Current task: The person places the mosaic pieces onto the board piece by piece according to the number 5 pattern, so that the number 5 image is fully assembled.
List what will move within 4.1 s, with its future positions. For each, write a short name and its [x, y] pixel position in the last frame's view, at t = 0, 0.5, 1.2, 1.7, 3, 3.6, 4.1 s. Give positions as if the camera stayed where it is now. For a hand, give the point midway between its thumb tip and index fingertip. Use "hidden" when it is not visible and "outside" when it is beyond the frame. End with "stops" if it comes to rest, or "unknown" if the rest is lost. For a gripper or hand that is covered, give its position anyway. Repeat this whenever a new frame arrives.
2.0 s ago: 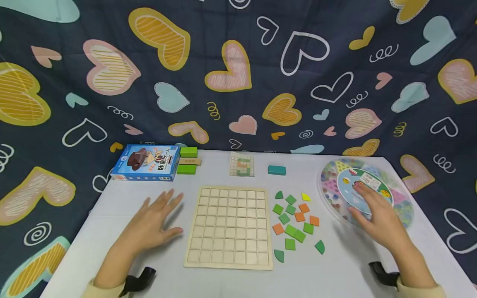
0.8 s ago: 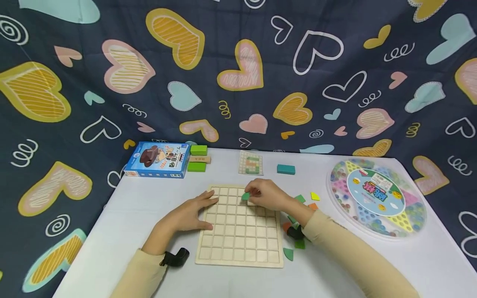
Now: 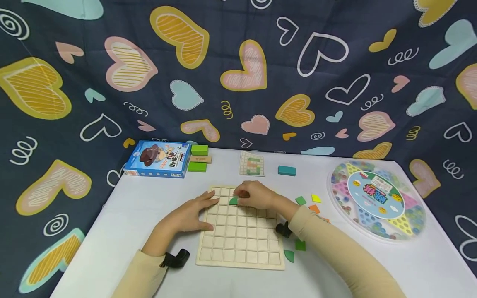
orange square tile: [288, 228] [288, 228] [266, 214] [232, 210] stops
orange square tile: [315, 209] [315, 209] [315, 209] [315, 209] [305, 205] [232, 220] [231, 220]
right hand: [233, 198] [285, 205] [262, 216] [228, 212] [300, 208] [228, 221] [240, 215]

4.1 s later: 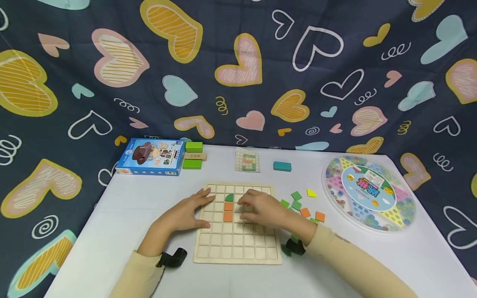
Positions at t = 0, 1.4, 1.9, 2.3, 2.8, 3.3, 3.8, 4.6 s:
orange square tile: [305, 213] [241, 218] stops
orange square tile: [320, 217] [320, 217] [320, 217] [321, 215] [311, 210] [252, 216] stops
green square tile: [296, 195] [296, 195] [296, 195] [296, 195] [296, 195] [296, 195] [296, 195] [284, 186]
right hand: [237, 212] [237, 219] [244, 210] [314, 213] [307, 212] [249, 217] [255, 207] [280, 187]

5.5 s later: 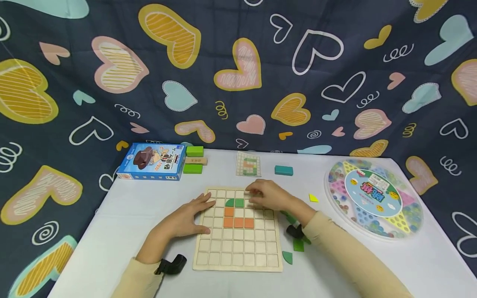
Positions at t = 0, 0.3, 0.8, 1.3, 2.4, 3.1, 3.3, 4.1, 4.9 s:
green square tile: [298, 210] [298, 210] [299, 209] [255, 203] [249, 202] stops
green square tile: [291, 219] [291, 219] [291, 219] [291, 219] [292, 218] [287, 213] [273, 204] [259, 203] [259, 203]
right hand: [245, 197] [280, 198] [295, 208] [252, 204] [291, 217] [285, 214] [270, 206] [266, 196] [310, 198]

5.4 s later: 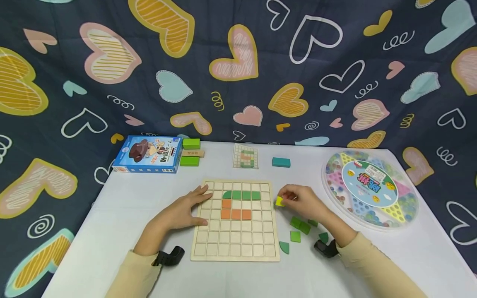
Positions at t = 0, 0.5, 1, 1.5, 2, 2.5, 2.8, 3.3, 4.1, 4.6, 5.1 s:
yellow quarter-circle tile: [279, 201] [255, 215] stops
light green square tile: [281, 201] [281, 201] [281, 201] [282, 201] [261, 224] [257, 226] stops
light green square tile: [313, 222] [313, 222] [313, 222] [313, 222] [313, 222] [313, 222] [312, 221] [311, 221] [262, 235] [258, 236] [258, 236]
dark green quarter-circle tile: [323, 237] [323, 237] [323, 237] [323, 237] [323, 237] [323, 237] [323, 237] [323, 237] [323, 237] [323, 237] [309, 239]
right hand: [277, 200] [252, 213] [270, 202] [278, 201] [257, 225] [253, 227] [278, 216] [309, 219] [262, 236] [256, 237] [296, 230]

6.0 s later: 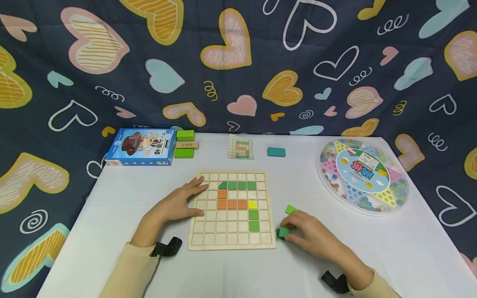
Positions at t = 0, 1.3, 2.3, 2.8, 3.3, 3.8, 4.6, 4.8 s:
dark green quarter-circle tile: [283, 232] [254, 237] stops
light green square tile: hidden [299, 215] [244, 238] stops
light green square tile: [291, 224] [291, 224] [291, 224] [291, 224] [291, 224] [251, 236] [230, 238] [231, 238]
right hand: [280, 233] [295, 216] [241, 239] [253, 231] [288, 225] [248, 238] [227, 240] [228, 240]

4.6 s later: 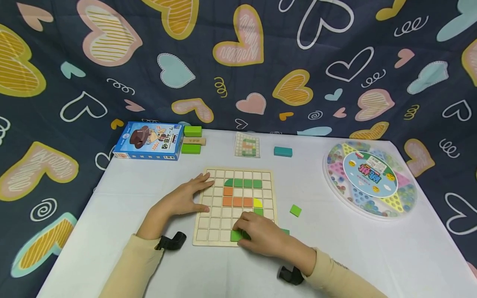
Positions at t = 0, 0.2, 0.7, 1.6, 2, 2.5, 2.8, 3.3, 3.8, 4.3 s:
dark green quarter-circle tile: [285, 232] [285, 232] [281, 232] [272, 234] [233, 235] [226, 235] stops
light green square tile: [296, 210] [296, 210] [296, 210] [296, 210] [296, 210] [296, 210] [296, 210] [296, 211] [295, 212] [281, 213]
right hand: [232, 237] [233, 238] [259, 235] [268, 236] [230, 237] [222, 237] [222, 236] [272, 215] [293, 210] [279, 215]

